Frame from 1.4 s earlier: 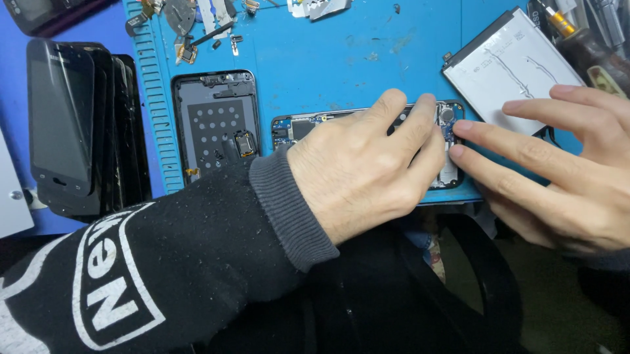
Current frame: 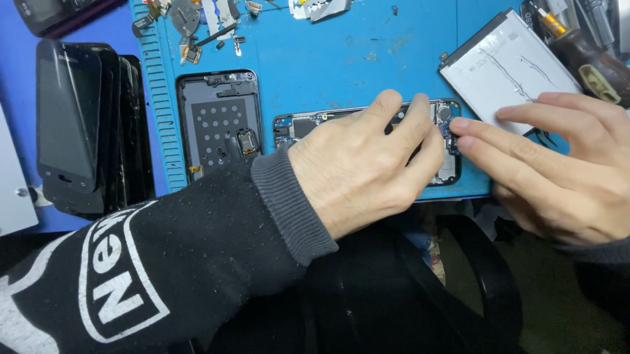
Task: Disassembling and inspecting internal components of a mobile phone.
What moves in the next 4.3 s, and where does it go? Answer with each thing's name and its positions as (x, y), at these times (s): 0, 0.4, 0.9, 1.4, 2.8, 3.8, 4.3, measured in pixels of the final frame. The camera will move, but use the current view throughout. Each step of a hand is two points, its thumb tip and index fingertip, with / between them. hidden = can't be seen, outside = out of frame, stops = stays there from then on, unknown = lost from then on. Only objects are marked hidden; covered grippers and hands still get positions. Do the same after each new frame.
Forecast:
left hand: (407, 162)/(427, 116) (423, 160)/(461, 115) (417, 161)/(428, 124) (415, 165)/(430, 128) (412, 160)/(431, 128) (418, 163)/(425, 132) (417, 168)/(426, 130)
right hand: (511, 159)/(474, 135) (508, 176)/(461, 144) (508, 172)/(455, 143) (506, 183)/(461, 143) (456, 154)/(489, 151) (459, 148)/(481, 154) (460, 149)/(482, 156)

